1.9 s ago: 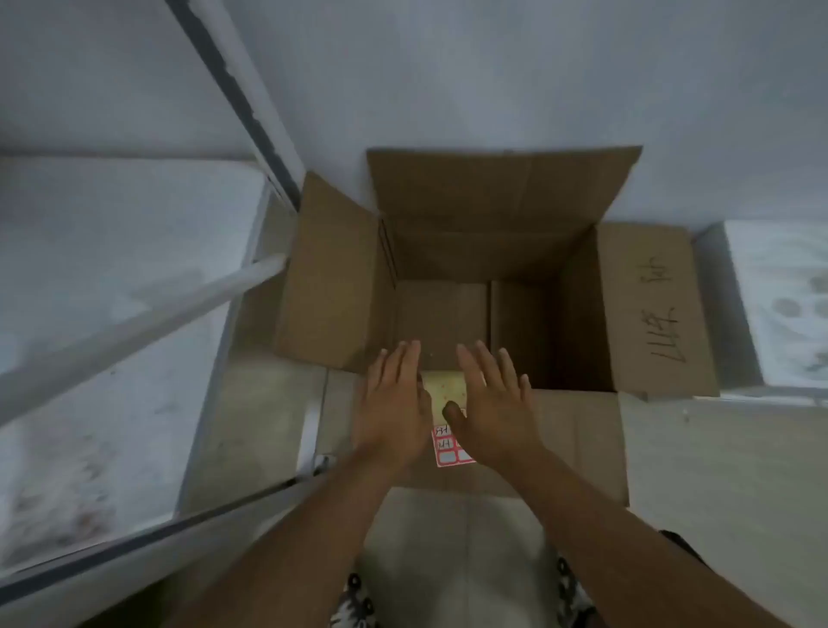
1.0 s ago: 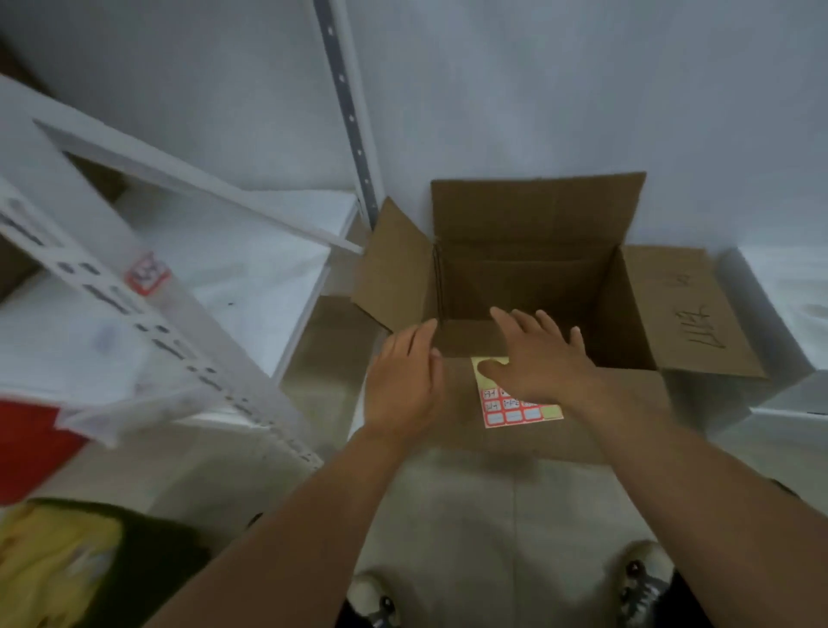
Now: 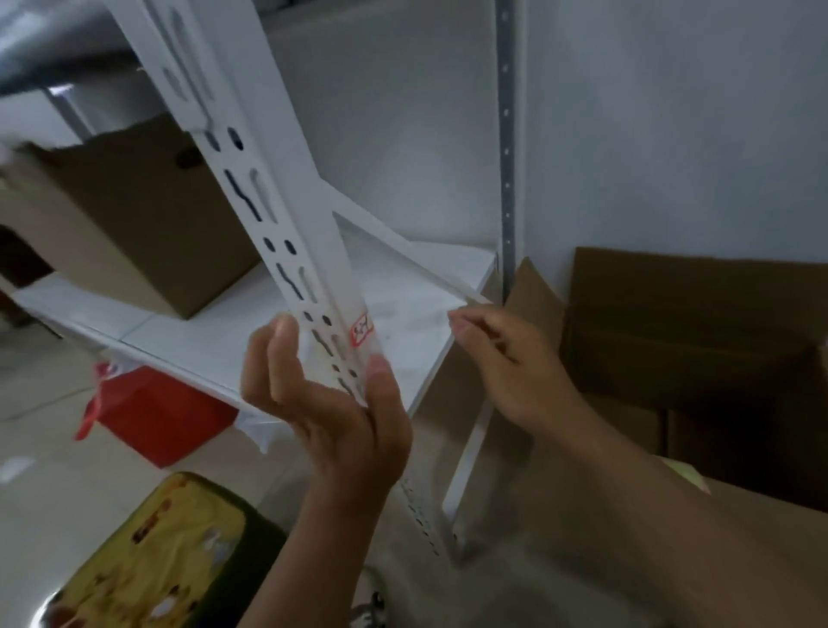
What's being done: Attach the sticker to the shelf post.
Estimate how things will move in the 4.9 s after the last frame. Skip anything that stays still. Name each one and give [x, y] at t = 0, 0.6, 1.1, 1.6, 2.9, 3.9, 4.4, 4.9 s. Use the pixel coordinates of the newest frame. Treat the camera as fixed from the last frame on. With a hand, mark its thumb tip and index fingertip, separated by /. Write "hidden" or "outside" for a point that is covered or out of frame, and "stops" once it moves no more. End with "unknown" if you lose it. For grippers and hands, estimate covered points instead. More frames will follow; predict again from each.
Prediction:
left hand: [373, 353]/[305, 315] [302, 327]/[335, 345] [304, 329]/[338, 336] [305, 330]/[335, 339] [315, 343]/[343, 322] [366, 353]/[292, 326] [377, 353]/[311, 336] [369, 354]/[305, 334]
right hand: [454, 320]/[439, 312] [354, 334]/[363, 372] [354, 335]/[361, 372] [358, 330]/[358, 370] [360, 334]/[357, 373] [358, 329]/[365, 370] [349, 333]/[344, 369] [355, 334]/[343, 369]

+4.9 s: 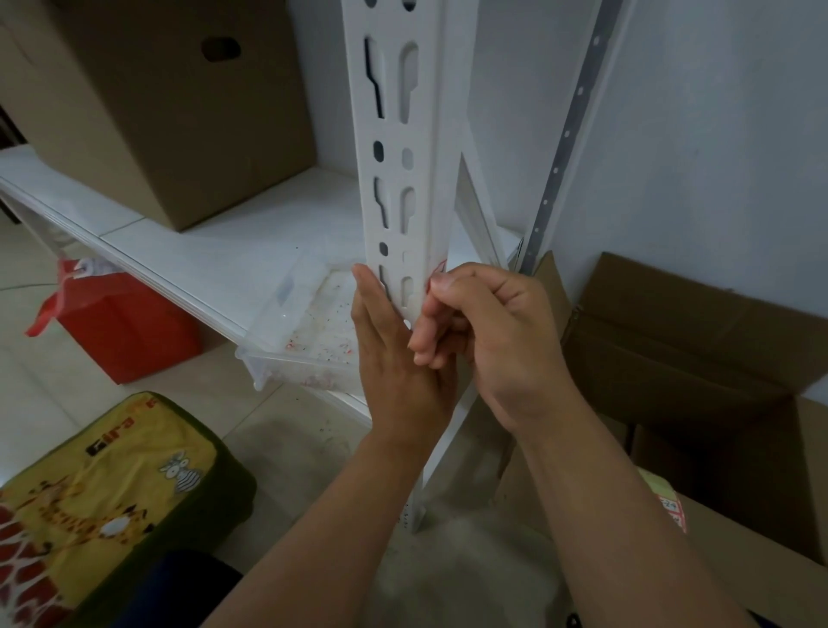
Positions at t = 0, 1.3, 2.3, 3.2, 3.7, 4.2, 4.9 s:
left hand: [435, 307]/[361, 269] [427, 330]/[355, 280] [430, 331]/[359, 283] stops

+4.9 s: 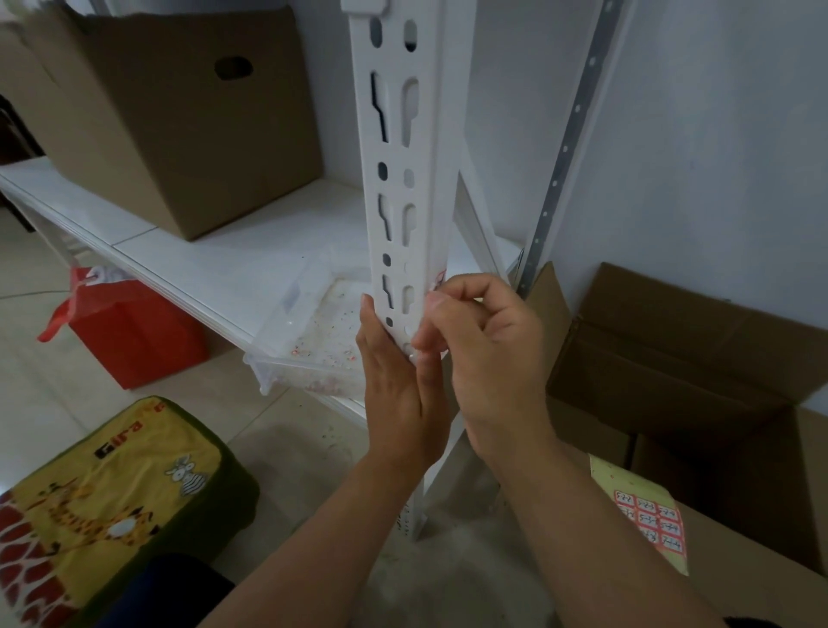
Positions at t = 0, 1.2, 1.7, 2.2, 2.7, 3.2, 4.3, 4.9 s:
left hand: [428, 339]/[368, 294] [427, 338]/[371, 294] [435, 339]/[413, 309] [444, 344]/[380, 293] [477, 331]/[476, 302] [467, 313]/[485, 319] [330, 279]/[336, 314] [344, 266]/[354, 237]
right hand: [431, 299]/[424, 312] [437, 292]/[418, 310] [405, 302]/[399, 325] [472, 307]/[465, 314] [485, 312]/[469, 327] [481, 309]/[511, 308] [478, 309]/[463, 344] [496, 311]/[477, 353]

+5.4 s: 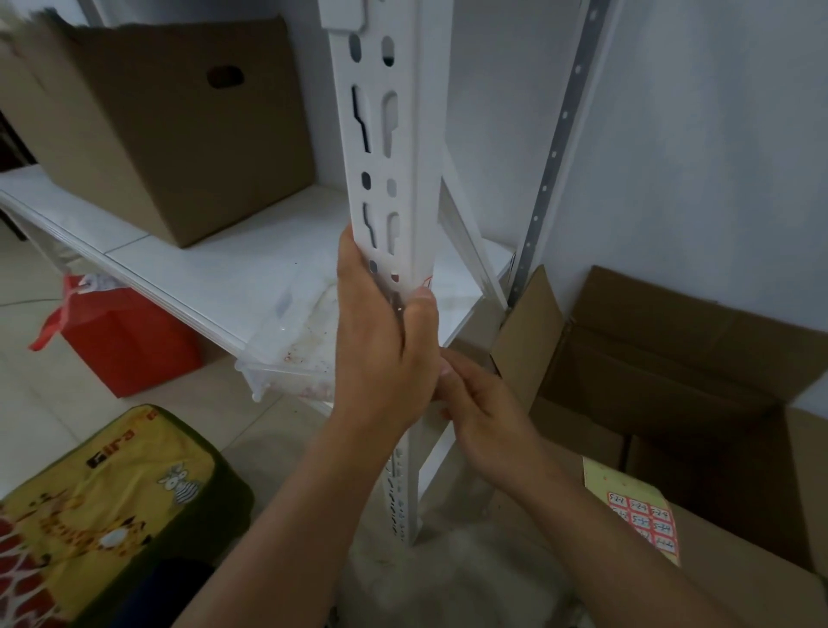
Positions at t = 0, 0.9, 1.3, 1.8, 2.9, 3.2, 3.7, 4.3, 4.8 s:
left hand: [423, 283]/[366, 209] [421, 286]/[383, 224] [420, 286]/[387, 236] [425, 289]/[385, 222] [424, 288]/[375, 212] [420, 304]/[365, 206] [422, 290]/[357, 204] [419, 292]/[362, 210] [417, 297]/[360, 213]
right hand: [438, 358]/[402, 353] [418, 350]/[406, 358] stops

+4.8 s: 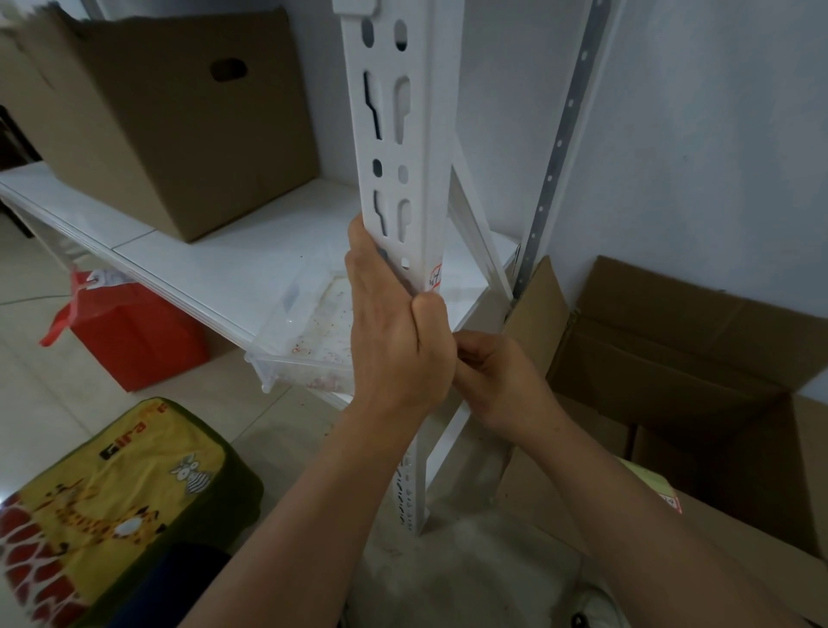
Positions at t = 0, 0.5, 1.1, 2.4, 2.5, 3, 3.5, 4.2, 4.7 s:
left hand: [427, 285]/[370, 202] [422, 294]/[368, 205] [406, 307]/[404, 306] [411, 312]/[377, 309] [412, 313]/[376, 310] [405, 308]/[393, 307] [414, 308]/[412, 300] [345, 325]/[338, 293] [360, 315]/[341, 274]
right hand: [433, 340]/[417, 351] [431, 340]/[417, 353] [429, 348]/[419, 334] [427, 329]/[415, 315] [426, 330]/[417, 325] [442, 314]/[435, 322] [444, 312]/[406, 332] [422, 307]/[424, 303] [423, 298]/[426, 305]

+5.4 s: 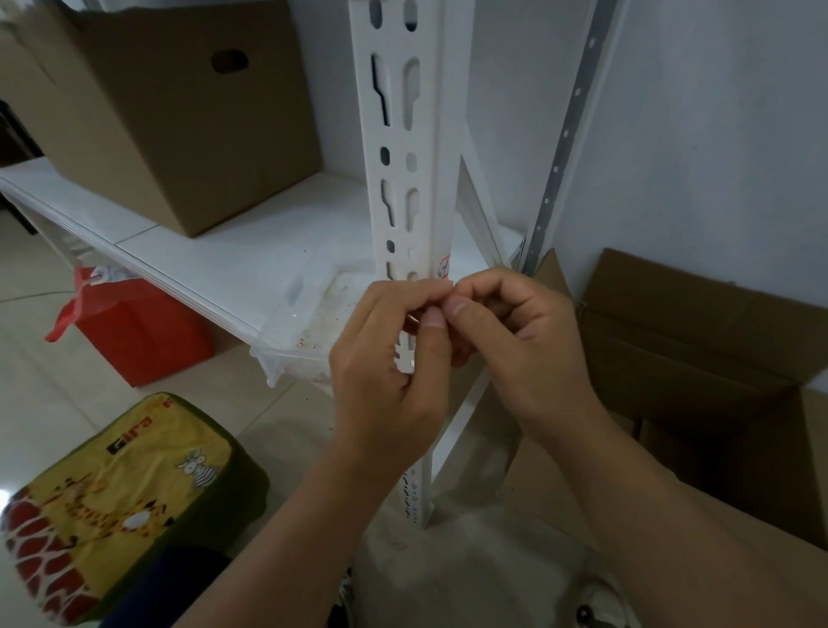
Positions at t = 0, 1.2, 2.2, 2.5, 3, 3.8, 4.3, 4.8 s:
left hand: [429, 304]/[442, 287] [349, 271]/[350, 295] [386, 258]/[428, 276] [397, 266]/[429, 265] [393, 269]/[430, 263] [395, 269]/[429, 267] stops
right hand: [447, 298]/[438, 304] [450, 281]/[445, 315] [446, 271]/[433, 307] [446, 271]/[433, 307] [448, 270]/[439, 309] [438, 266]/[443, 299] [441, 266]/[440, 298] [438, 275]/[440, 305]

